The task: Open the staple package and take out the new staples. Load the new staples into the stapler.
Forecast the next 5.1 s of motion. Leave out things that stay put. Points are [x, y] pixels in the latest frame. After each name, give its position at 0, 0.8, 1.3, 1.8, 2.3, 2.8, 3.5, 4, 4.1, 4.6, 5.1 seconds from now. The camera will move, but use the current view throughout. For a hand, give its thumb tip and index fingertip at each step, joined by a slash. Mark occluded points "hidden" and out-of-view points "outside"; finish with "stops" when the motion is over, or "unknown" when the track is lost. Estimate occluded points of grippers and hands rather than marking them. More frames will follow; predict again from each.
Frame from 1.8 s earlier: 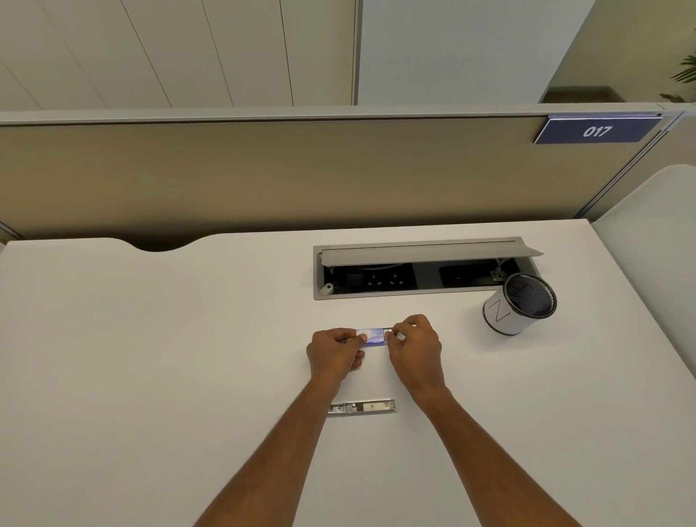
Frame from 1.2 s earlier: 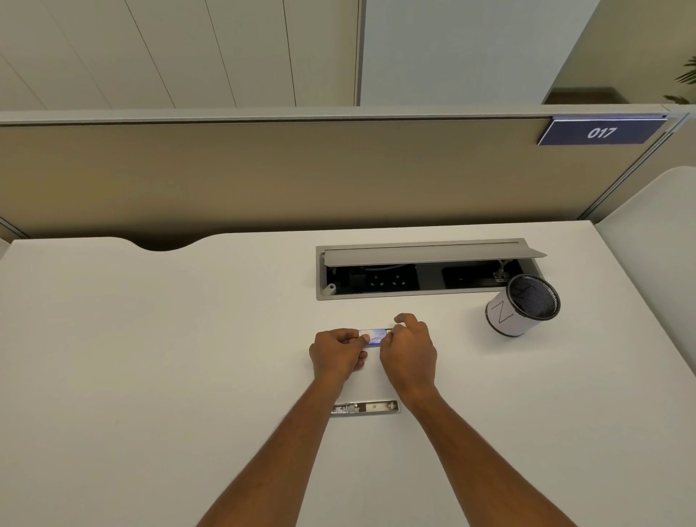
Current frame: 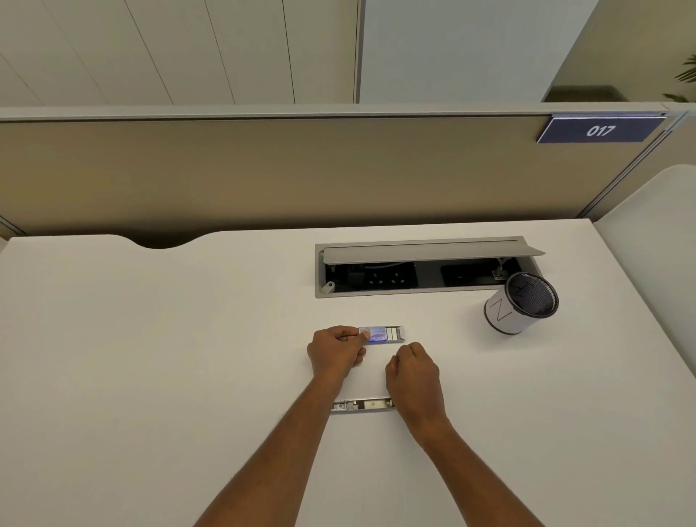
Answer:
small blue staple box: [380, 335] [377, 333] [379, 333] [380, 330] [375, 307] stops
small metal stapler: [357, 405] [357, 405] [357, 405] [357, 405] [357, 405] [357, 405] [357, 405] [357, 405] [357, 405] [343, 406] [343, 413]
short strip of staples: [403, 358] [400, 360] [400, 360] [400, 360] [400, 360] [400, 360] [400, 360] [400, 366] [398, 366] [395, 394] [398, 390]
left hand: [368, 332]/[360, 333] [354, 333]/[354, 330] [358, 329]/[361, 332] [363, 326]/[359, 322] [360, 309]/[353, 299] [363, 312]/[353, 307] [322, 368]/[313, 358] [328, 424]/[308, 388] [326, 426]/[306, 388] [314, 429]/[299, 393] [304, 428]/[308, 409]
right hand: [398, 364]/[398, 370] [404, 330]/[399, 330] [397, 327]/[395, 328] [395, 324]/[395, 321] [395, 307]/[394, 301] [396, 308]/[397, 300] [401, 377]/[408, 357] [405, 366]/[407, 389] [406, 368]/[402, 387] [387, 391]/[384, 392] [383, 410]/[378, 412]

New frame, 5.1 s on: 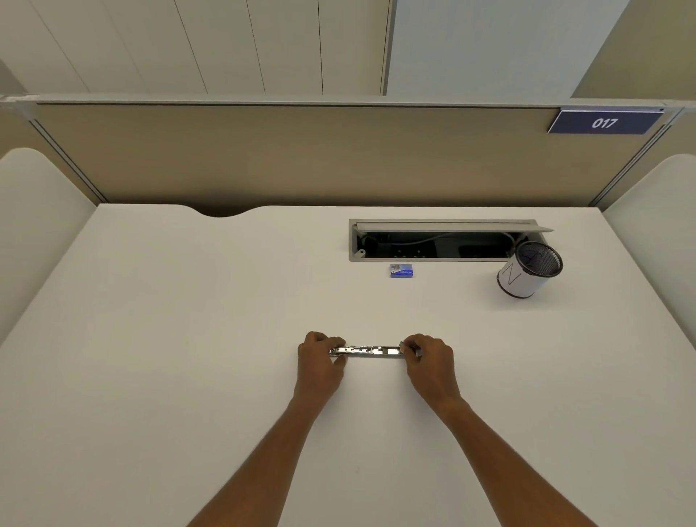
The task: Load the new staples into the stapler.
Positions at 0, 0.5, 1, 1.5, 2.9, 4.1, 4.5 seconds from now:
small metal stapler: [372, 351] [370, 352] [369, 352] [369, 351] [345, 355] [359, 403] [362, 412]
left hand: [340, 358]/[343, 344] [341, 358]/[332, 335] [340, 359]/[332, 336] [337, 357]/[338, 346] [320, 330]/[330, 322] [337, 353]/[354, 350] [344, 360]/[360, 358]
right hand: [407, 347]/[402, 349] [421, 321]/[417, 322] [421, 323]/[424, 321] [406, 359]/[403, 349] [352, 368]/[355, 353] [346, 345]/[332, 338] [359, 360]/[343, 362]

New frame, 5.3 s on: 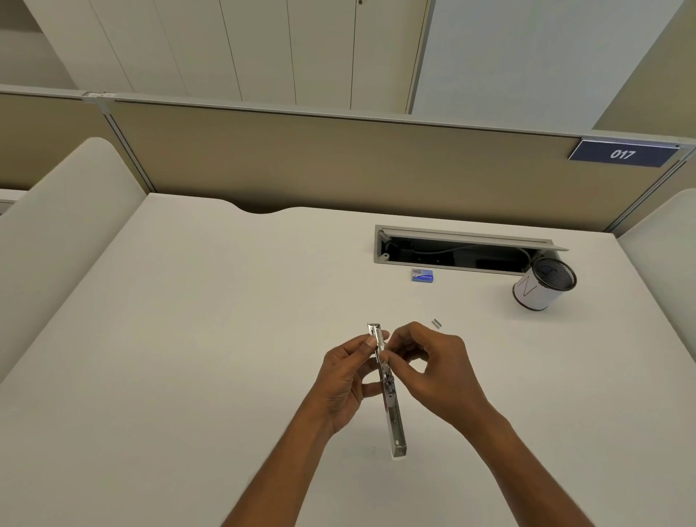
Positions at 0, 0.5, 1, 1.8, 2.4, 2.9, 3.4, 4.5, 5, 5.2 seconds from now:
small metal stapler: [388, 389] [389, 383] [395, 376] [398, 371] [402, 371] [401, 380] [395, 394] [396, 411] [405, 413] [408, 414]
short strip of staples: [436, 323] [436, 323] hidden hidden hidden [396, 332] [390, 346] [388, 367] hidden hidden
left hand: [378, 337]/[391, 337] [378, 337]/[389, 333] [379, 338]/[388, 333] [384, 331]/[392, 330] [388, 328]/[398, 327] [387, 331]/[399, 332] [383, 341]/[396, 341] [386, 354]/[400, 354] [395, 356]/[409, 357] [397, 356]/[411, 358]
right hand: [385, 354]/[387, 347] [395, 372]/[390, 362] [437, 321]/[437, 318] [438, 327]/[439, 341] [416, 313]/[414, 308] [400, 337]/[398, 327] [396, 351]/[393, 339] [396, 371]/[392, 359] [404, 375]/[398, 367] [404, 372]/[393, 363]

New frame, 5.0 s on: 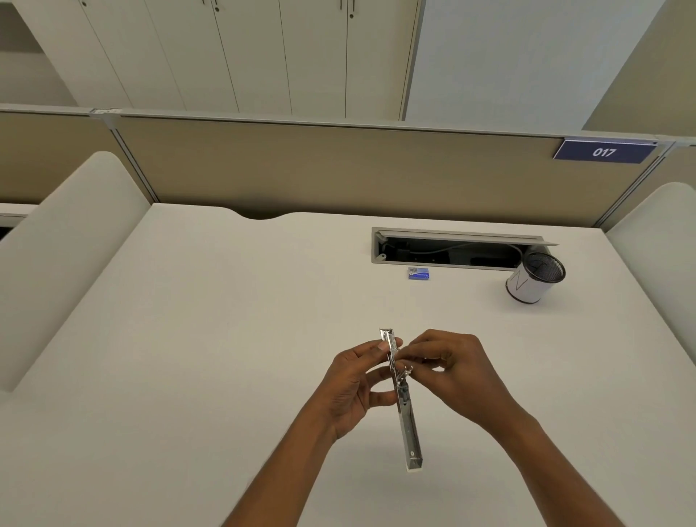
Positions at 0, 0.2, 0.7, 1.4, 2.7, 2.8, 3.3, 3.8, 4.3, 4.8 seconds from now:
small metal stapler: [403, 397] [406, 398] [408, 393] [411, 392] [410, 396] [411, 399] [406, 394] [412, 400] [407, 399] [404, 382]
left hand: [392, 344]/[405, 344] [394, 344]/[407, 346] [394, 341]/[407, 341] [398, 341]/[408, 341] [397, 344]/[408, 346] [397, 346]/[409, 349] [390, 342]/[402, 340] [395, 343]/[407, 343] [388, 348]/[400, 345] [378, 340]/[388, 333]
right hand: [401, 361]/[395, 353] [401, 357]/[390, 349] [412, 364]/[385, 348] [416, 349]/[386, 330] [394, 339]/[392, 334] [394, 338]/[393, 335] [406, 370]/[400, 356] [399, 356]/[389, 346] [393, 357]/[383, 349] [403, 365]/[403, 351]

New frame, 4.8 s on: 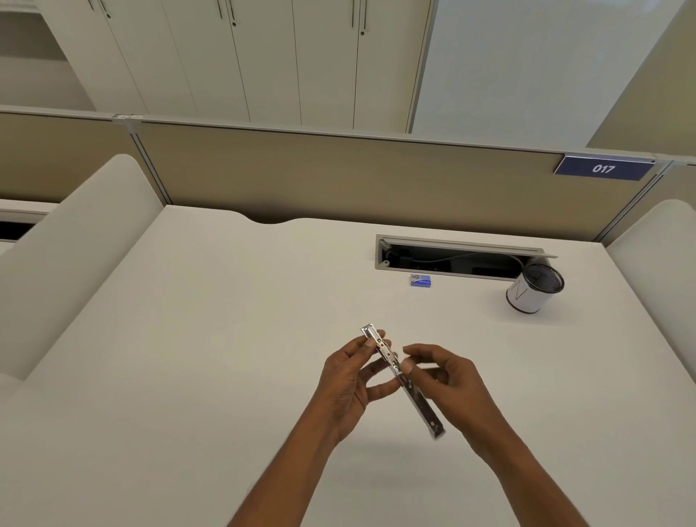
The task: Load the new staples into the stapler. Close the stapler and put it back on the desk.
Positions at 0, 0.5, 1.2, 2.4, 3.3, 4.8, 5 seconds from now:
small metal stapler: [403, 380] [404, 357] [384, 346] [402, 360] [414, 353] [421, 365] [421, 366]
left hand: [380, 339]/[389, 333] [359, 334]/[368, 333] [376, 329]/[390, 341] [387, 342]/[397, 341] [390, 341]/[398, 331] [403, 344]/[406, 341] [402, 346]/[404, 341]
right hand: [403, 363]/[404, 351] [423, 371]/[431, 358] [387, 349]/[375, 336] [391, 349]/[383, 335] [399, 355]/[406, 333] [427, 319]/[410, 377] [427, 321]/[407, 382]

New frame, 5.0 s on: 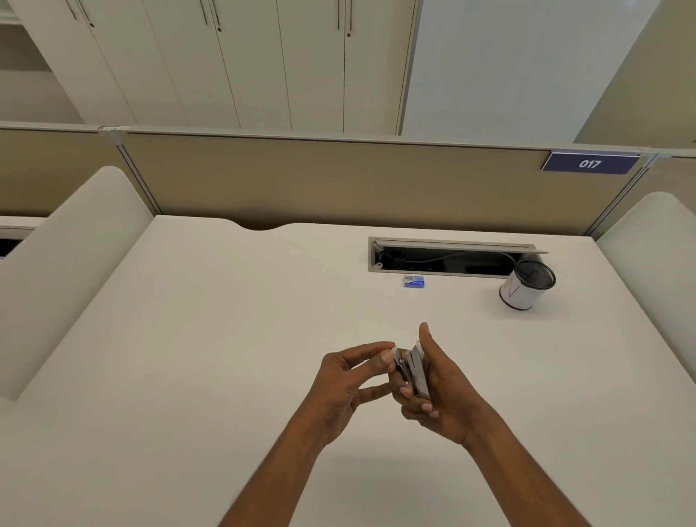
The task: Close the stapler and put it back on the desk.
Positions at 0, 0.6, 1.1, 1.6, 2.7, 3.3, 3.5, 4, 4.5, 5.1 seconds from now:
small metal stapler: [414, 371] [402, 366] [402, 364] [404, 352] [408, 325] [401, 320] [401, 320] [398, 301] [391, 285] [389, 287]
left hand: [394, 351]/[396, 345] [386, 346]/[393, 341] [385, 344]/[392, 341] [384, 331]/[393, 330] [394, 306]/[399, 320] [402, 303]/[398, 299] [398, 300]/[398, 304] [380, 291]/[383, 291] [390, 326]/[376, 312] [387, 357]/[370, 319]
right hand: [418, 324]/[401, 387] [400, 324]/[386, 368] [395, 322]/[382, 364] [409, 310]/[383, 356] [404, 292]/[391, 329] [398, 285]/[381, 324] [403, 288]/[379, 328] [389, 298]/[391, 291] [382, 288]/[390, 294] [381, 285]/[394, 290]

